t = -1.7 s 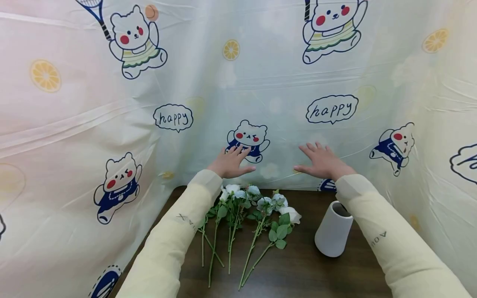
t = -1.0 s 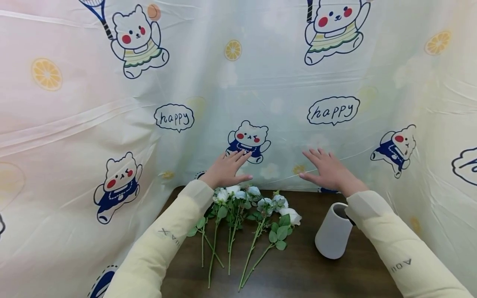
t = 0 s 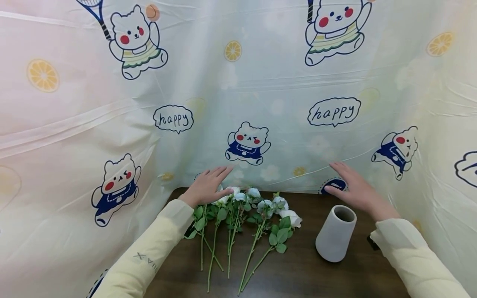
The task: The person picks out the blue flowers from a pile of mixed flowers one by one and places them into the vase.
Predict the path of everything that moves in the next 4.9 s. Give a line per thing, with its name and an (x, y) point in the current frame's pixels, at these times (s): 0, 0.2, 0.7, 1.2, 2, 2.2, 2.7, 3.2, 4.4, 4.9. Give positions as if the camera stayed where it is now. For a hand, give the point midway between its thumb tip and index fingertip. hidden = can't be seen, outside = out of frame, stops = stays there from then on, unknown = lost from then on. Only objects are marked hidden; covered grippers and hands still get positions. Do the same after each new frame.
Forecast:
left hand: (226, 180) (222, 182) (214, 189) (205, 198) (198, 217) (197, 222) (195, 230) (194, 236) (197, 252) (194, 253)
right hand: (322, 176) (328, 178) (341, 187) (347, 197) (345, 212) (344, 216) (340, 220) (337, 220) stops

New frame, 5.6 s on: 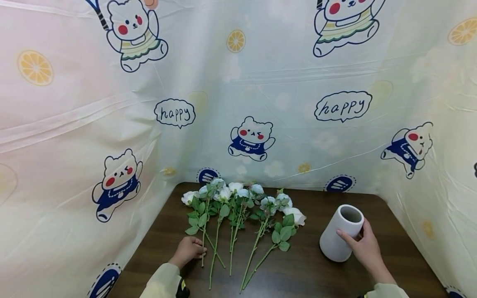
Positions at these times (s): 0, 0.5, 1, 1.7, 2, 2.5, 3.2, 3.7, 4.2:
blue flower stem with leaves: (206, 215) (206, 215) (206, 215) (206, 209) (208, 201) (214, 188) (237, 175) (250, 169) (258, 163)
left hand: (197, 249) (197, 249) (198, 251) (201, 248) (203, 244) (211, 235) (230, 225) (243, 221) (253, 215)
right hand: (342, 223) (342, 224) (342, 223) (342, 224) (342, 224) (342, 224) (342, 223) (342, 223) (349, 213)

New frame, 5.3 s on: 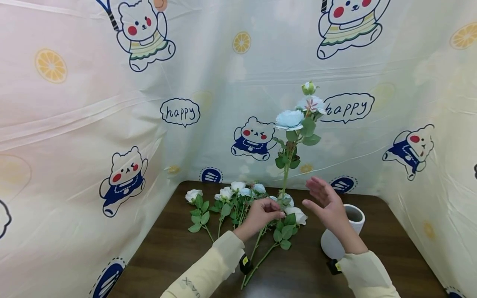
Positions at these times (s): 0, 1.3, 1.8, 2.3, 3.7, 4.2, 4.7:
blue flower stem with leaves: (288, 158) (308, 160) (310, 159) (317, 159) (384, 144) (394, 145) (402, 149)
left hand: (275, 213) (290, 219) (293, 221) (296, 221) (318, 221) (326, 222) (334, 221)
right hand: (301, 189) (291, 194) (294, 194) (299, 194) (352, 177) (362, 176) (367, 177)

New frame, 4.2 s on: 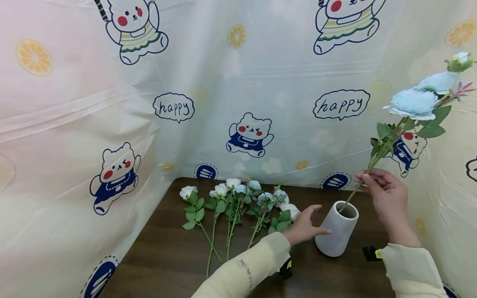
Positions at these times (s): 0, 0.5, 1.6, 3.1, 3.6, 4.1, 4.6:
blue flower stem with leaves: (389, 143) (397, 147) (381, 162) (362, 176) stops
left hand: (321, 219) (328, 218) (334, 221) stops
right hand: (357, 174) (362, 174) (354, 185) (344, 198) stops

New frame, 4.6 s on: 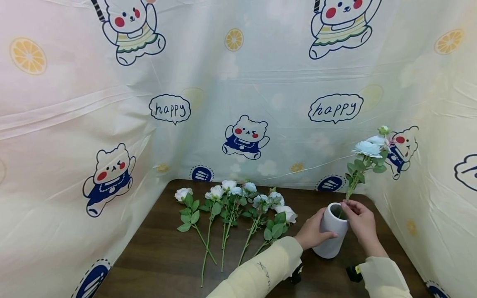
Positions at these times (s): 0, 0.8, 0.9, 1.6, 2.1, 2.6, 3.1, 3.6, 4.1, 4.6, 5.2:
left hand: (328, 222) (328, 222) (328, 222) (327, 222) (322, 218) (312, 217) (286, 212) (258, 216) (244, 232) (239, 246) (238, 260)
right hand: (337, 202) (332, 211) stops

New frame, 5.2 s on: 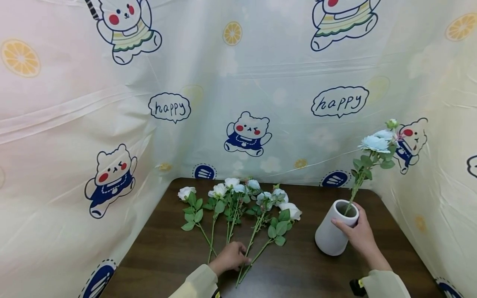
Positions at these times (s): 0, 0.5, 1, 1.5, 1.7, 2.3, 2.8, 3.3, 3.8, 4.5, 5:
blue flower stem with leaves: (257, 224) (257, 224) (257, 224) (258, 224) (257, 220) (258, 208) (261, 187) (261, 172) (264, 164) (283, 157) (296, 158)
left hand: (242, 259) (239, 264) (237, 265) (240, 266) (240, 264) (244, 252) (249, 236) (253, 223) (257, 217) (271, 212) (283, 216)

